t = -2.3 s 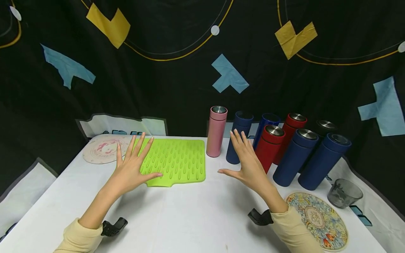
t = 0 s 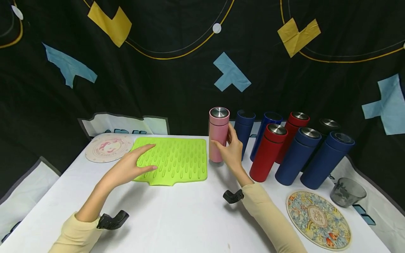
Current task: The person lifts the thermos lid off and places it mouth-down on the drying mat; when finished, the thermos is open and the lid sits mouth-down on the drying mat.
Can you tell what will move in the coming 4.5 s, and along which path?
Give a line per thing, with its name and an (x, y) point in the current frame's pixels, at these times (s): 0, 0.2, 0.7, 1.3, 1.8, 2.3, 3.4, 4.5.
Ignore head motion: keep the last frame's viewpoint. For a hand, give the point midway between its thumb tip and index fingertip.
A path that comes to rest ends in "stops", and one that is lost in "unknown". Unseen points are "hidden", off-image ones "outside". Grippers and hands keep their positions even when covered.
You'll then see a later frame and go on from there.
pink thermos body: (218, 141) (219, 145) (220, 156) (216, 165) (220, 164) (221, 164) (224, 164) (224, 161)
pink lid with steel top: (219, 115) (218, 119) (207, 135) (193, 157) (193, 157) (194, 153) (196, 157) (195, 153)
left hand: (152, 156) (162, 150) (186, 146) (193, 159) (193, 159) (195, 155) stops
right hand: (215, 131) (216, 135) (212, 149) (206, 165) (210, 166) (211, 163) stops

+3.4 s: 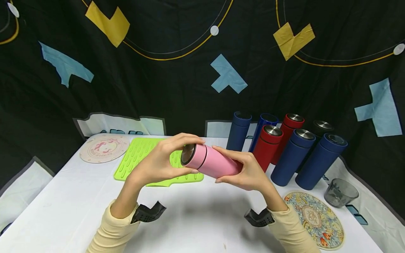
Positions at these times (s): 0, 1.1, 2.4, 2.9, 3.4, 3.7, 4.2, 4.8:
left hand: (194, 156) (194, 156) (193, 154) (193, 157) (192, 151) (191, 153) (189, 150) (190, 155)

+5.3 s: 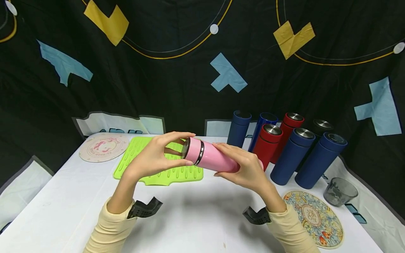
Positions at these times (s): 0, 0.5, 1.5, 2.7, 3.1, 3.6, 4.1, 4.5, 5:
pink thermos body: (223, 159) (223, 159) (222, 153) (216, 145) (210, 135) (211, 131) stops
pink lid with steel top: (192, 150) (193, 150) (183, 144) (135, 142) (134, 143) (134, 146) stops
left hand: (188, 150) (189, 150) (179, 145) (134, 140) (133, 141) (133, 143) (133, 144) (131, 145) (126, 146)
right hand: (210, 161) (211, 160) (215, 154) (209, 138) (207, 126) (207, 123) (208, 123) (209, 123) (210, 126)

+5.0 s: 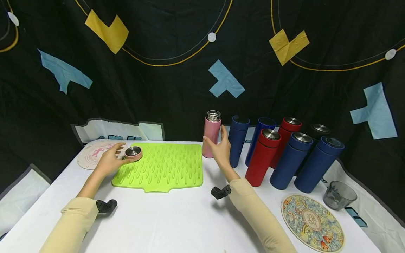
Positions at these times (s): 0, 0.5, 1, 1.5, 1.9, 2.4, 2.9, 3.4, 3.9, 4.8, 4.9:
navy thermos body: (236, 144) (236, 144) (236, 144) (236, 144) (235, 145) (236, 144) (234, 152) (226, 166) (229, 174) stops
navy lid with dark top: (240, 122) (240, 122) (240, 122) (240, 122) (240, 123) (238, 121) (226, 129) (207, 148) (196, 165) (197, 160) (197, 160)
left hand: (126, 151) (142, 162) (150, 174) (150, 178) (151, 179) (153, 176) (169, 161) (191, 154) (198, 167) (196, 160) (197, 160)
right hand: (209, 131) (218, 137) (232, 140) (233, 140) (231, 140) (229, 140) (223, 148) (215, 164) (214, 172) (217, 171) (218, 170)

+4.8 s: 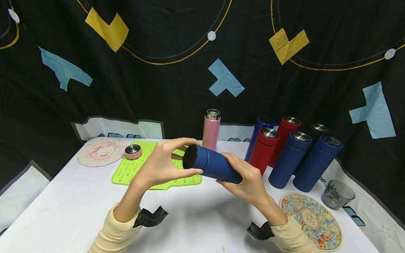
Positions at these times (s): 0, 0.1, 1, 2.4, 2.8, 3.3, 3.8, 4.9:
left hand: (195, 158) (196, 158) (197, 160) (199, 166) (198, 168) (198, 162) (197, 167) (198, 168)

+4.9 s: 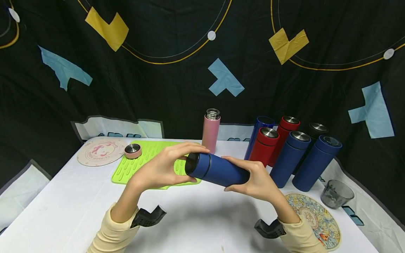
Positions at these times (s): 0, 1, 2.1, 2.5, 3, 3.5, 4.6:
navy thermos body: (228, 172) (230, 171) (229, 170) (226, 167) (223, 161) (224, 161) (217, 145)
navy lid with dark top: (197, 164) (199, 163) (197, 164) (194, 157) (182, 151) (166, 150) (150, 148)
left hand: (197, 167) (196, 164) (196, 164) (193, 157) (181, 152) (165, 150) (149, 147)
right hand: (219, 173) (220, 171) (219, 170) (220, 167) (220, 164) (219, 158) (214, 141)

